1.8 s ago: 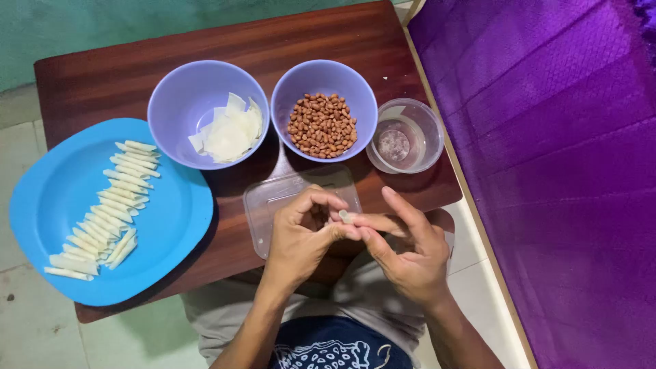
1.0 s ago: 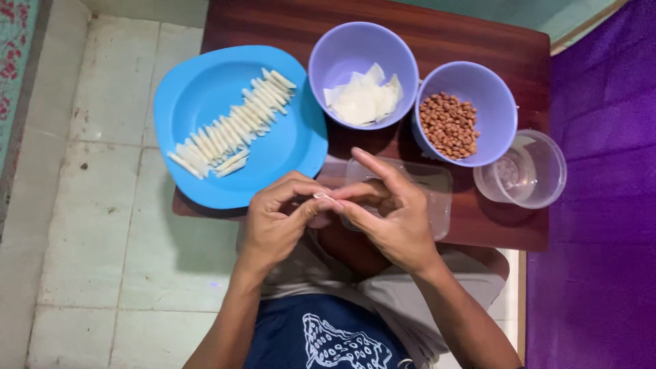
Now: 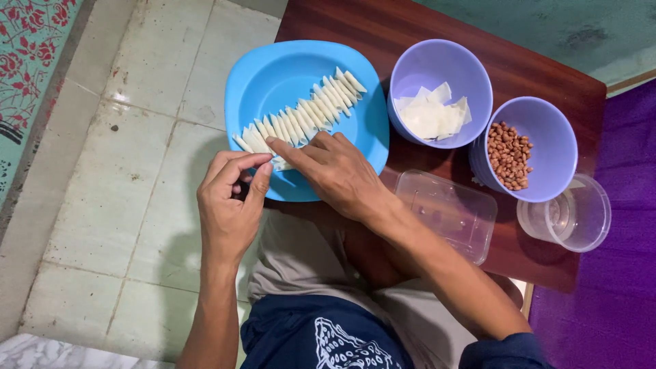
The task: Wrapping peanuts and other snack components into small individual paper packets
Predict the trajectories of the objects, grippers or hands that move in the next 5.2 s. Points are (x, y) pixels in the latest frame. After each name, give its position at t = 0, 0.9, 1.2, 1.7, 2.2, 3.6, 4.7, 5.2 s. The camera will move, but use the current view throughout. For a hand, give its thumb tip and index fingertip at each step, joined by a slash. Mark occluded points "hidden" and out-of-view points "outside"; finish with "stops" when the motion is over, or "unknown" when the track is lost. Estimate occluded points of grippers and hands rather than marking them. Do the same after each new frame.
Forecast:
small rolled white wrapper packet: (277, 162) (292, 167) stops
thin white square wrapper: hidden hidden hidden (435, 120) (481, 183) (465, 216) (463, 212) (485, 221)
left hand: (270, 163)/(269, 155) (394, 145)/(402, 137) (416, 136)/(425, 126) (408, 130)/(412, 122) (471, 186)/(470, 160) (461, 207)/(470, 190) (436, 213)/(456, 205) (466, 213)/(478, 204)
right hand: (301, 157)/(271, 139) (469, 118)/(460, 114) (432, 125)/(428, 108) (425, 124)/(432, 120) (483, 185)/(488, 154) (467, 222)/(488, 203) (455, 223)/(474, 205) (532, 218)/(545, 202)

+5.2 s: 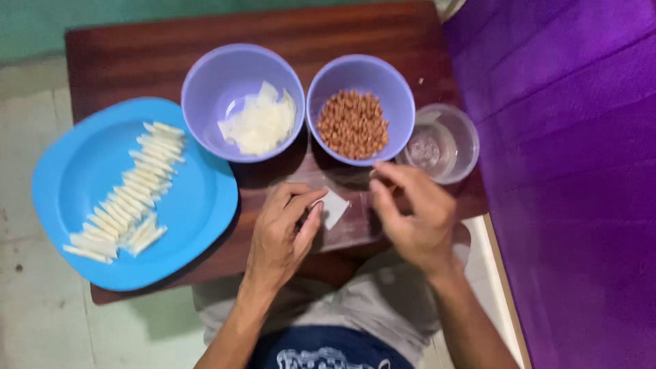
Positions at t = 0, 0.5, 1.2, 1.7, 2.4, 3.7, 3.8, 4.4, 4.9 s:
left hand: (319, 207)/(326, 192) (342, 163)/(347, 156) (335, 163)/(345, 138) (321, 184)/(332, 167) (325, 231)/(325, 225) (329, 225)/(325, 224) stops
right hand: (374, 184)/(372, 166) (356, 129)/(347, 113) (369, 136)/(365, 136) (369, 127)/(359, 119) (337, 226)/(329, 225) (338, 227)/(333, 221) (338, 226)/(334, 219) (340, 223)/(334, 221) (343, 229)/(334, 225)

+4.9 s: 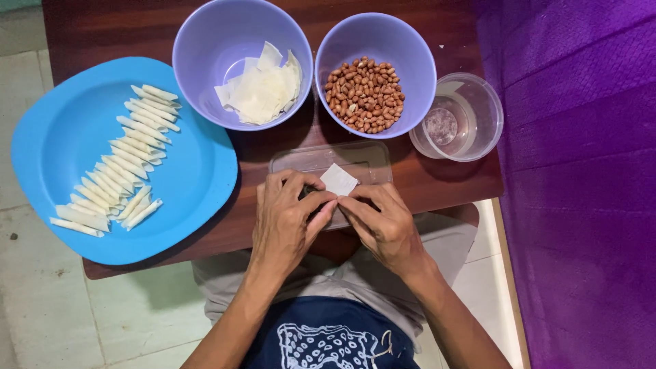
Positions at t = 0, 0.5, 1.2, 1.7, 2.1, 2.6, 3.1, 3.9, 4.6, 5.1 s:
thin white square wrapper: (338, 181) (337, 180) (336, 182) (336, 181) (336, 181) (335, 182) (345, 213) (334, 212) (347, 214) (355, 214)
left hand: (336, 203)/(331, 204) (331, 204)/(329, 198) (332, 203)/(329, 201) (330, 203)/(329, 199) (332, 200)/(329, 199) (330, 202)/(327, 181) (347, 218)/(346, 214) (343, 215)/(333, 200) (343, 224)/(345, 208) (351, 226)/(351, 202)
right hand: (348, 207)/(339, 202) (343, 201)/(336, 196) (341, 199)/(337, 195) (341, 203)/(336, 199) (342, 198)/(338, 196) (339, 194)/(338, 193) (355, 211)/(351, 211) (355, 233)/(336, 201) (352, 225)/(354, 215) (362, 219)/(356, 215)

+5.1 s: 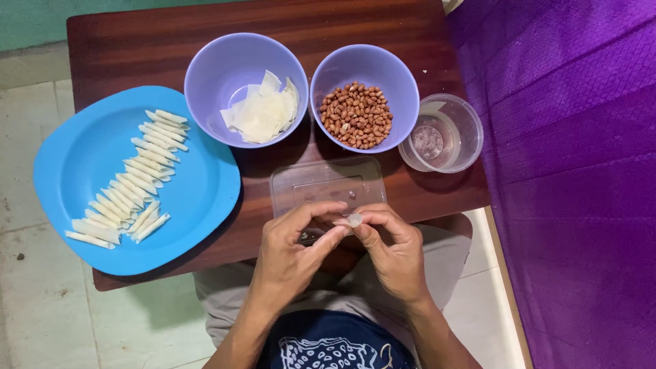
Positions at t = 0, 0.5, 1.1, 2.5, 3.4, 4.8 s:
thin white square wrapper: (352, 220) (364, 233) (341, 215) (336, 197) (335, 185) (340, 187)
left hand: (348, 230)/(347, 208) (340, 223)/(348, 215) (333, 221)/(334, 213) (332, 210)/(322, 188) (335, 207)/(334, 204) (338, 208)/(337, 205)
right hand: (358, 226)/(352, 222) (366, 227)/(351, 230) (358, 215)/(351, 201) (343, 211)/(338, 211) (343, 204)/(338, 200) (345, 206)/(343, 203)

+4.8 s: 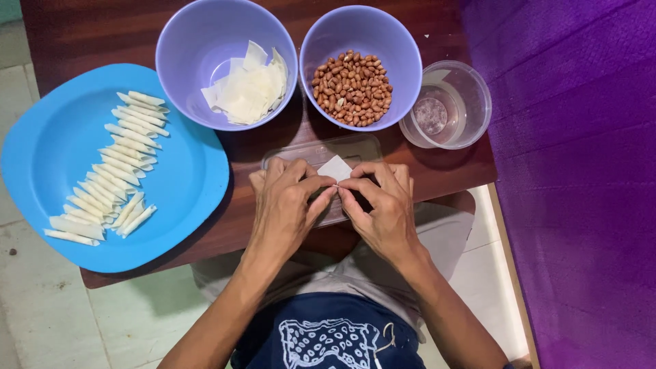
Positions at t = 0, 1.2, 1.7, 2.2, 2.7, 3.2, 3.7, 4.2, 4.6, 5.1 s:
left hand: (334, 193)/(333, 190) (324, 198)/(325, 188) (328, 192)/(327, 190) (329, 190)/(329, 187) (328, 191)/(327, 189) (327, 186)/(327, 185) stops
right hand: (342, 190)/(340, 187) (336, 190)/(338, 188) (336, 184)/(336, 182) (334, 183)/(335, 181) (335, 184)/(334, 182) (339, 182)/(339, 181) (336, 181)/(337, 178) (337, 180)/(337, 179) stops

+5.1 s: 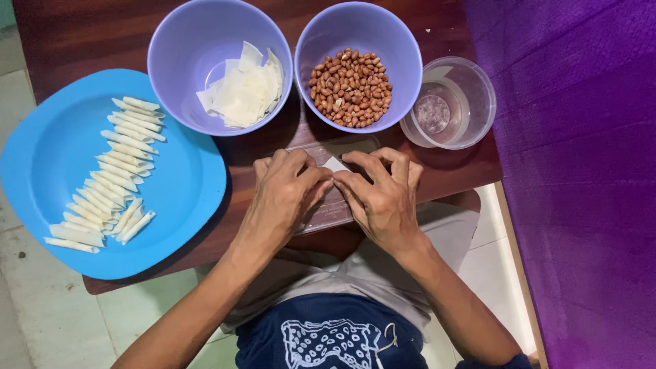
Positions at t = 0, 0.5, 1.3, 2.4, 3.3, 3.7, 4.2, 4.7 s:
thin white square wrapper: (334, 167) (332, 167) (331, 167) (326, 173) (349, 215) (348, 206) (342, 199) (351, 194)
left hand: (329, 184)/(329, 183) (328, 181)/(325, 181) (328, 179)/(324, 181) (319, 181)/(316, 167) (339, 218)/(345, 203) (343, 212)/(349, 202) (346, 208)/(337, 206) (361, 204)/(358, 203)
right hand: (337, 178)/(337, 178) (336, 175)/(338, 175) (338, 178)/(338, 175) (333, 176)/(336, 176) (348, 208)/(338, 221) (354, 195)/(347, 205) (350, 207)/(345, 201) (359, 204)/(356, 198)

